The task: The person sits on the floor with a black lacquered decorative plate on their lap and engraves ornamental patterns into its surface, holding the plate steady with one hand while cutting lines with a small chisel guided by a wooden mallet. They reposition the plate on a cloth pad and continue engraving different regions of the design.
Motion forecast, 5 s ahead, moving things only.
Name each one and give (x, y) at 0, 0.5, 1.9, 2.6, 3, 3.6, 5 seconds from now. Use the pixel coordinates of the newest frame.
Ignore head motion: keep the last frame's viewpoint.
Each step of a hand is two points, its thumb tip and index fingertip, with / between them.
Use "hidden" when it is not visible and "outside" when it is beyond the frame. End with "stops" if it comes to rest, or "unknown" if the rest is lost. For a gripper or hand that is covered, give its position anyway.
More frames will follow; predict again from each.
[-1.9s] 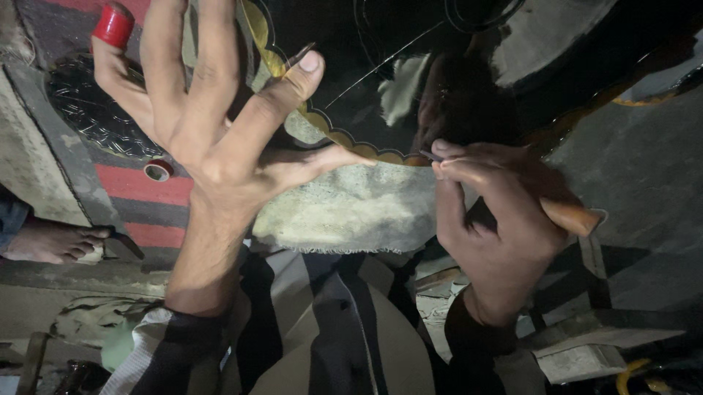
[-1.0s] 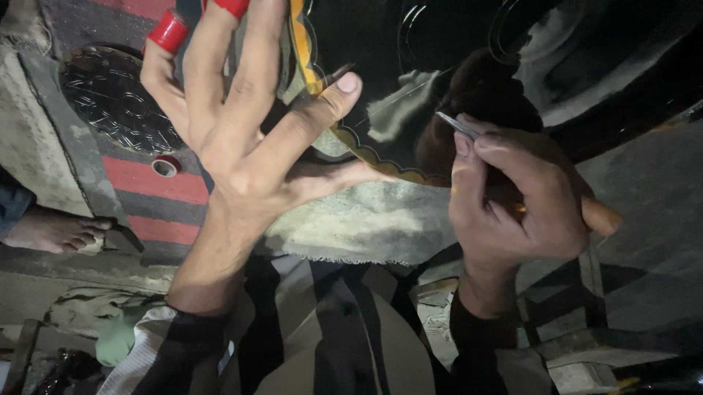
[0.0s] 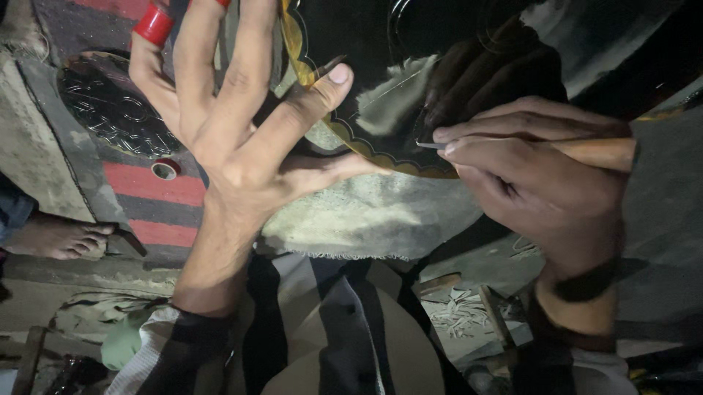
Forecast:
small chisel with wooden handle: (527, 150) (524, 155) (577, 179) (571, 189) (556, 202) (540, 211) (521, 214)
left hand: (359, 168)/(335, 78) (351, 167)/(330, 74) (350, 167)/(328, 78) (329, 163)/(315, 84) (326, 163)/(312, 85) (330, 161)/(313, 87) (349, 159)/(333, 61)
right hand: (442, 151)/(450, 147) (446, 160)/(458, 157) (526, 128)/(540, 138) (516, 138)/(529, 147) (506, 155)/(516, 161) (488, 167)/(497, 171) (467, 179)/(479, 177)

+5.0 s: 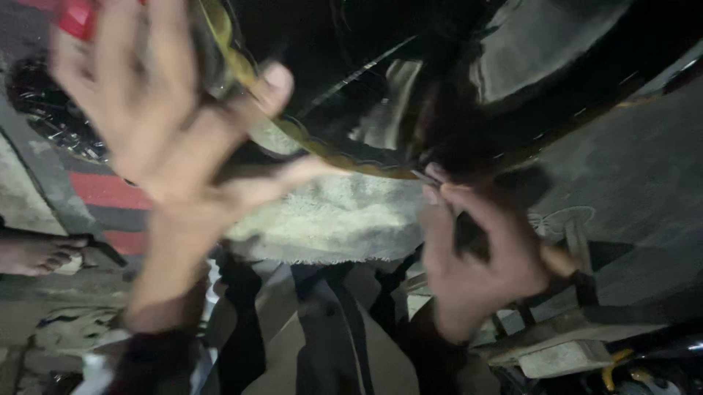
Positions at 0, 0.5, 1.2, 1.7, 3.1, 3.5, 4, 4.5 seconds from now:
large black lacquered plate with gold scalloped rim: (456, 46) (464, 33) (462, 39) (463, 42) (466, 28) (470, 29) (471, 25) (469, 32)
small chisel with wooden handle: (494, 219) (583, 189) (517, 179) (513, 182) hidden (498, 166) (482, 162) (479, 162)
left hand: (308, 168)/(278, 61) (325, 178)/(210, 27) (343, 175)/(272, 36) (339, 179)/(280, 40) (347, 171)/(272, 25) stops
right hand: (438, 183)/(450, 181) (521, 159)/(545, 155) (457, 128)/(468, 132) (447, 131)/(455, 141) (390, 317)/(382, 308) (403, 129)/(405, 117) (425, 125)/(432, 127) (424, 125)/(430, 133)

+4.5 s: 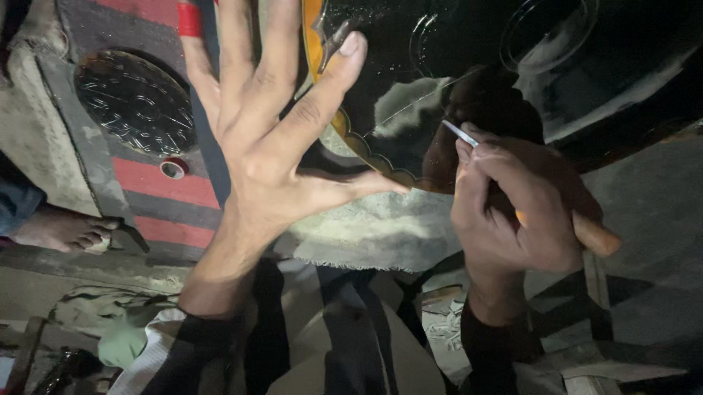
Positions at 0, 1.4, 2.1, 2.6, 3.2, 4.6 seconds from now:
large black lacquered plate with gold scalloped rim: (533, 68) (508, 79) (516, 76) (529, 57) (524, 70) (516, 76)
small chisel with wooden handle: (527, 184) (547, 183) (555, 186) (610, 199) (589, 208) (580, 216)
left hand: (399, 176)/(353, 50) (383, 184)/(354, 51) (368, 183)/(344, 52) (396, 180)/(351, 52) (379, 175)/(338, 58) (379, 178)/(335, 62)
right hand: (476, 146)/(483, 154) (450, 168)/(462, 163) (462, 191)/(476, 181) (538, 156)/(570, 154) (540, 159)/(554, 169) (530, 168)/(544, 176)

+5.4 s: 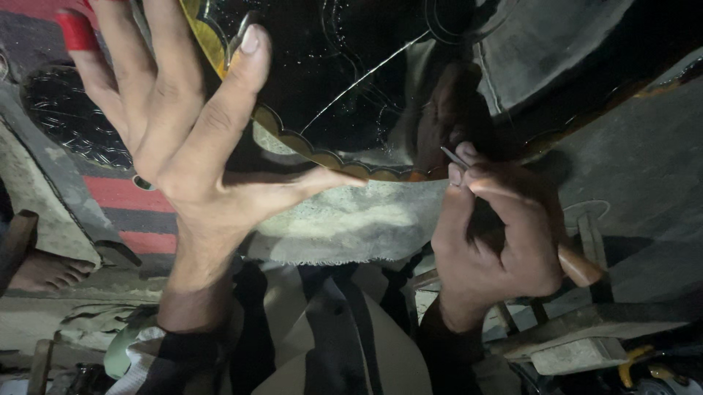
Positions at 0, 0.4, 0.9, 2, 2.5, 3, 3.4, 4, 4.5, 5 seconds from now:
large black lacquered plate with gold scalloped rim: (459, 46) (460, 46) (460, 49) (458, 39) (457, 46) (429, 80) (436, 57) (454, 42) (450, 55) (451, 57)
small chisel with wooden handle: (520, 214) (508, 219) (492, 230) (630, 151) (622, 172) (592, 192) (501, 174) (490, 164) (499, 156) (502, 152)
left hand: (326, 174)/(259, 54) (335, 174)/(261, 50) (340, 178)/(266, 47) (341, 198)/(236, 62) (339, 189)/(248, 58) (336, 192)/(246, 63) (336, 185)/(240, 58) stops
right hand: (463, 168)/(473, 174) (457, 173)/(467, 177) (441, 181)/(448, 184) (586, 130)/(613, 126) (564, 149)/(601, 152) (519, 180)/(562, 177) (435, 143)/(451, 149) (422, 143)/(430, 145) (419, 155)/(424, 156) (420, 170)/(425, 168)

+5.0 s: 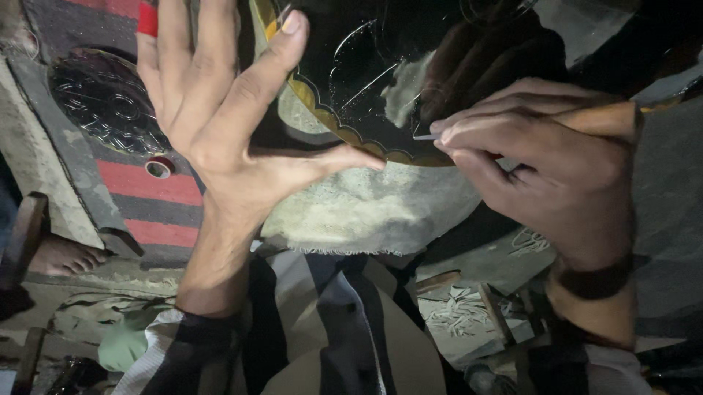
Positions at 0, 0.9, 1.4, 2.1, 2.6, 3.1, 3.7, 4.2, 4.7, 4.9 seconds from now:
large black lacquered plate with gold scalloped rim: (483, 38) (484, 37) (487, 33) (494, 27) (495, 29) (491, 34) stops
small chisel with wooden handle: (527, 127) (529, 139) (585, 175) (551, 167) (558, 171) (552, 179) (543, 190) (540, 196) (532, 201) (526, 204)
left hand: (361, 159)/(293, 30) (356, 156)/(290, 34) (357, 157)/(301, 34) (350, 158)/(298, 42) (353, 157)/(298, 40) (355, 158)/(303, 43) (357, 157)/(303, 43) (359, 156)/(310, 38) (358, 158)/(311, 48) (353, 164)/(308, 50)
right hand: (446, 146)/(453, 141) (456, 167)/(462, 160) (518, 141)/(543, 143) (503, 114)/(516, 127) (502, 119)/(516, 131) (500, 132)/(512, 137) (489, 149)/(501, 151) (487, 154)/(493, 160) (482, 158)/(493, 163) (475, 161)/(488, 163)

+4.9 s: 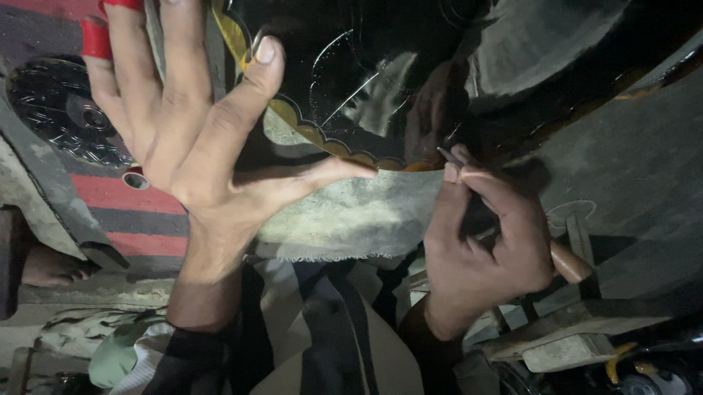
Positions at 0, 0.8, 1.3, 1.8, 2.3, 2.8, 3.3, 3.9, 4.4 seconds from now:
large black lacquered plate with gold scalloped rim: (466, 38) (469, 34) (473, 25) (452, 27) (437, 42) (445, 42) (446, 38) stops
small chisel with wooden handle: (512, 211) (492, 220) (482, 127) (651, 153) (547, 189) (558, 180) (515, 170) (499, 171) (505, 169)
left hand: (333, 175)/(276, 60) (339, 172)/(277, 52) (348, 168)/(288, 56) (229, 111)/(138, 47) (327, 179)/(215, 98) (353, 203)/(262, 89) (352, 179)/(272, 61) (334, 176)/(236, 45) (333, 176)/(231, 48)
right hand: (458, 167)/(471, 170) (439, 178)/(450, 176) (424, 169)/(427, 151) (575, 116)/(597, 112) (477, 183)/(492, 181) (504, 160)/(521, 157) (447, 133)/(463, 135) (438, 125)/(447, 128) (432, 124)/(442, 125)

